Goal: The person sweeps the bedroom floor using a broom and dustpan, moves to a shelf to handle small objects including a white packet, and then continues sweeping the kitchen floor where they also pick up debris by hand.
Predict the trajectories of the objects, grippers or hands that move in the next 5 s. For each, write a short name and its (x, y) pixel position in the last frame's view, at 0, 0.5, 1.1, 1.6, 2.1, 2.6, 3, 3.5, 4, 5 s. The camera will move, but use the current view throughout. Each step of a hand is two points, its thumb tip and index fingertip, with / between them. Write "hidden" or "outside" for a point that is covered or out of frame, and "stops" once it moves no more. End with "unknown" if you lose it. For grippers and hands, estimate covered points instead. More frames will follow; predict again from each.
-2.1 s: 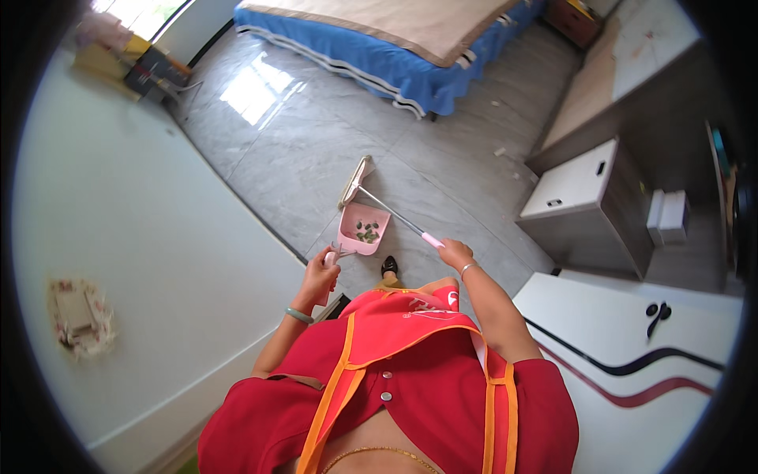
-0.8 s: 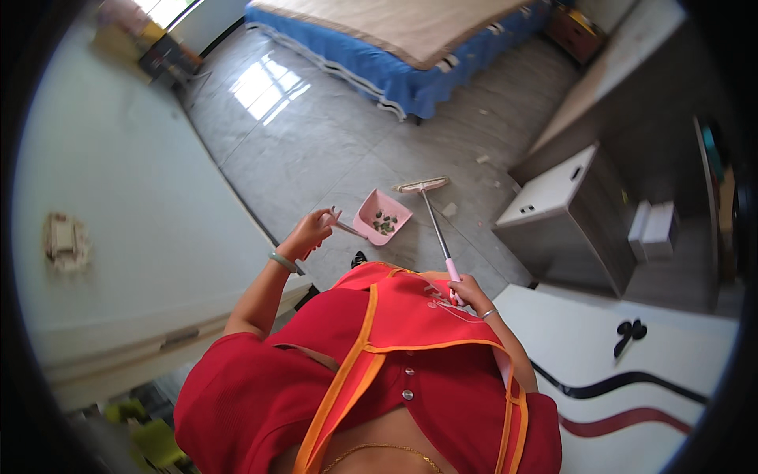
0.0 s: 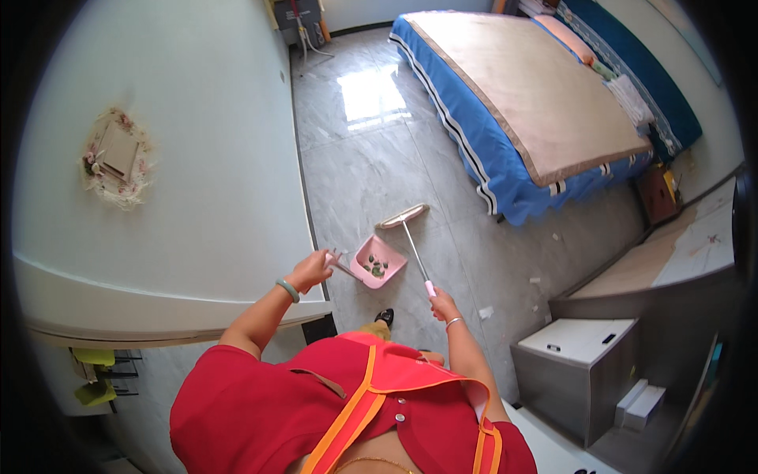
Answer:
pink broom with metal pole: (415, 249) (456, 312) (517, 335) (579, 264) (611, 230) (643, 203) (652, 189) (637, 181) (621, 209) (646, 203)
left hand: (330, 270)/(329, 254) (391, 271)/(393, 249) (513, 366)/(505, 356) (573, 296)/(565, 303) (606, 256)/(600, 260) (642, 223)/(637, 224) (648, 206)/(643, 208) (632, 195)/(629, 195) (615, 228)/(611, 230) (645, 218)/(642, 218)
right hand: (432, 297)/(431, 292) (457, 376)/(455, 369) (510, 380)/(502, 382) (570, 297)/(562, 299) (606, 253)/(600, 254) (640, 220)/(635, 221) (648, 200)/(643, 200) (633, 187)/(629, 189) (619, 217)/(613, 219) (644, 215)/(639, 216)

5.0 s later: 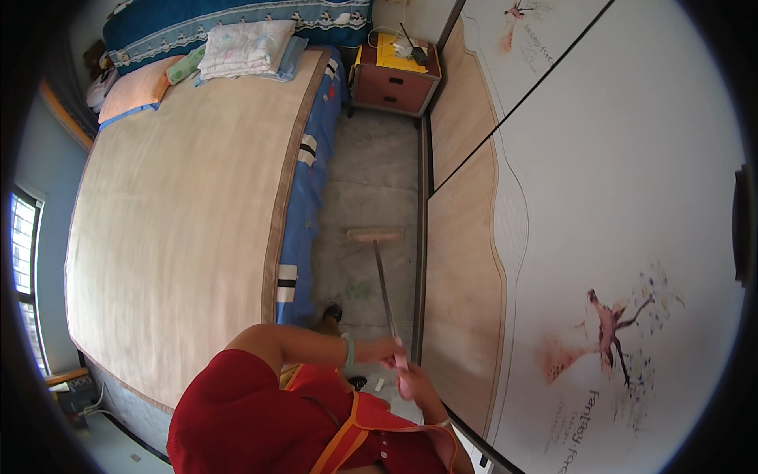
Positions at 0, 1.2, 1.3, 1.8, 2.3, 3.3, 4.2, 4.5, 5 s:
pink broom with metal pole: (385, 292) (388, 379) (388, 391) (377, 394) (334, 353) outside (391, 471) outside outside
left hand: (407, 350)/(402, 361) (403, 435)/(396, 439) (403, 449)/(401, 450) (401, 446)/(397, 453) (362, 386)/(361, 390) outside outside outside outside
right hand: (399, 369)/(393, 369) (397, 442)/(389, 438) (400, 453)/(392, 448) (393, 455)/(390, 449) (353, 399)/(351, 394) outside outside outside outside

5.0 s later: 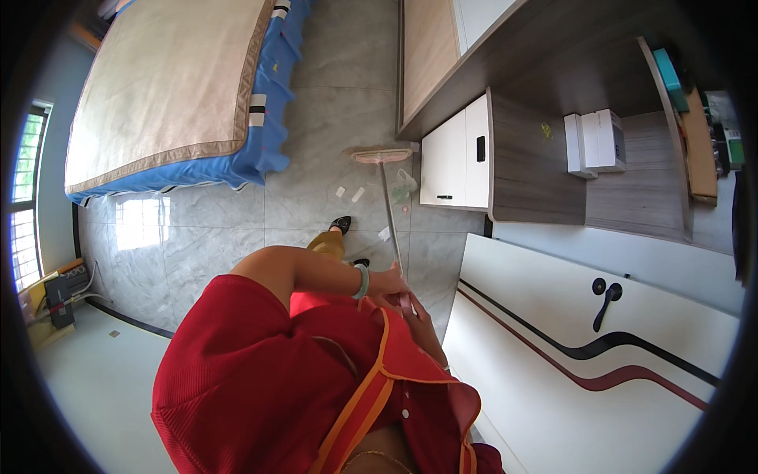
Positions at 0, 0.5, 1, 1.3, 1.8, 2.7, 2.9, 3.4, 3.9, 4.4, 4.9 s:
pink broom with metal pole: (390, 216) (393, 207) (392, 237) (422, 278) (514, 249) (436, 158) (429, 144) (450, 189) (524, 231) (537, 226) (537, 226)
left hand: (406, 296)/(402, 294) (410, 274)/(403, 263) (402, 311)/(399, 312) (437, 326)/(434, 332) (513, 250)/(512, 254) (446, 168)/(445, 158) (439, 154)/(437, 139) (456, 231)/(463, 224) (514, 245)/(520, 238) (513, 231)/(524, 206) (454, 170)/(457, 143)
right hand: (407, 302)/(409, 287) (405, 281)/(403, 273) (405, 312)/(403, 302) (439, 339)/(437, 327) (527, 240)/(525, 242) (455, 156)/(460, 141) (449, 130)/(452, 119) (462, 208)/(478, 196) (535, 233)/(542, 230) (544, 232)/(567, 242) (457, 166)/(466, 158)

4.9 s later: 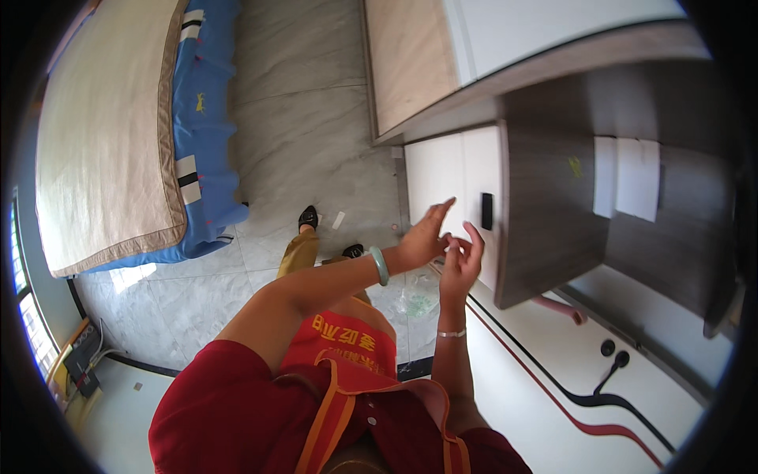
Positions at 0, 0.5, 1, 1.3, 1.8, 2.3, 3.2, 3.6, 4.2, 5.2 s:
small white packet: (397, 152) (397, 152) (397, 152) (393, 154) (389, 155) (381, 160) (456, 217) (679, 359) hidden hidden
left hand: (449, 238)/(452, 200) (384, 181)/(382, 163) (386, 163)/(387, 148) (389, 161)/(391, 149) (384, 167)/(387, 156) (381, 168)/(381, 162) (427, 210)/(431, 203) (646, 313)/(648, 298) unknown
right hand: (452, 242)/(465, 226) (390, 170)/(393, 163) (394, 155)/(403, 149) (392, 159)/(407, 153) (387, 161)/(401, 158) (384, 164)/(390, 164) (449, 220)/(446, 211) (640, 334)/(638, 318) unknown

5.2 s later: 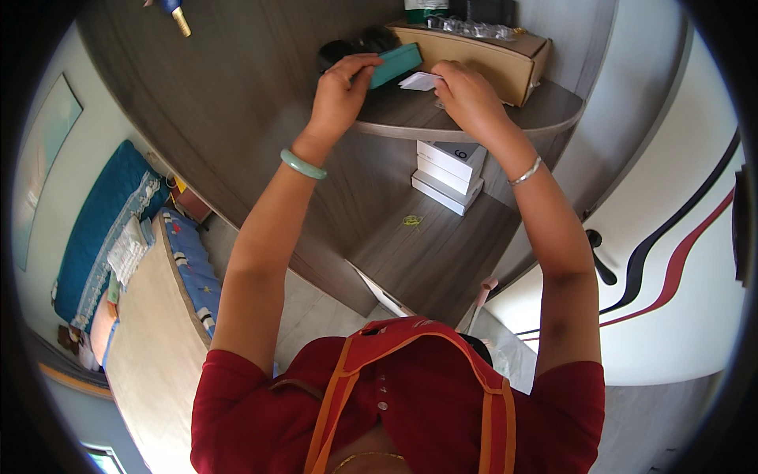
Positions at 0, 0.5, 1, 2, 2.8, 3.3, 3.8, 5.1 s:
pink broom with metal pole: (478, 303) (478, 303) (478, 303) (478, 303) (478, 303) (478, 333) (454, 397) (499, 394)
small white packet: (419, 82) (385, 92) hidden hidden hidden hidden hidden hidden
teal plastic box: (392, 65) (391, 64) (397, 70) (393, 74) (380, 86) stops
left hand: (372, 70)/(380, 61) (368, 70)/(376, 63) (375, 82)/(382, 74) (375, 88)/(382, 80) (456, 259)/(468, 240) (461, 342)/(470, 321) (480, 419)/(483, 395) (543, 431)/(536, 412)
right hand: (440, 81)/(441, 75) (409, 93)/(408, 92) (404, 102)/(404, 103) (409, 106)/(406, 104) (495, 248)/(497, 237) (497, 320)/(501, 314) (483, 408)/(475, 400) (507, 392)/(512, 397)

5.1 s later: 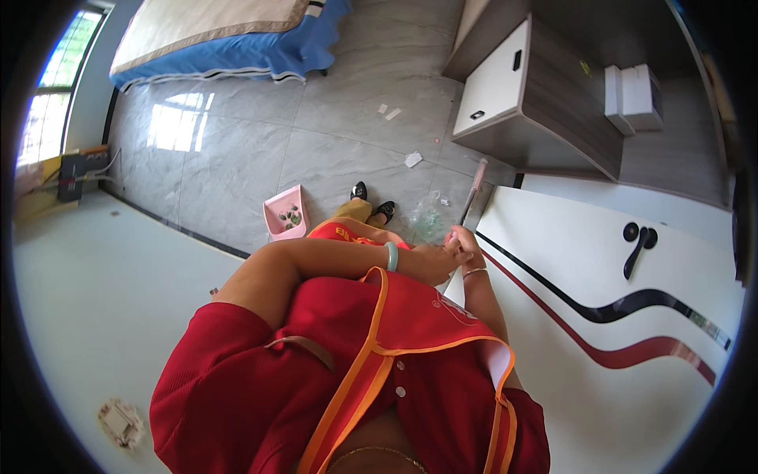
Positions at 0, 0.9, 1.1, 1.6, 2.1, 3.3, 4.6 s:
pink broom with metal pole: (469, 204) (443, 247) (432, 280) (379, 261) (321, 220) (415, 168) (392, 145)
pink long-handled dustpan: (287, 214) (287, 214) (287, 214) (287, 214) (287, 214) (309, 190) (324, 180)
left hand: (444, 279)/(468, 256) (419, 322)/(445, 314) (407, 327)/(435, 319) (374, 310)/(396, 296) (270, 273)/(268, 251) (231, 259)/(232, 246) (257, 243)/(249, 230)
right hand: (453, 225)/(449, 233) (459, 298)/(457, 303) (449, 308)/(448, 314) (392, 251)/(393, 254) (327, 221)/(330, 223) (406, 182)/(408, 184) (393, 185)/(396, 183)

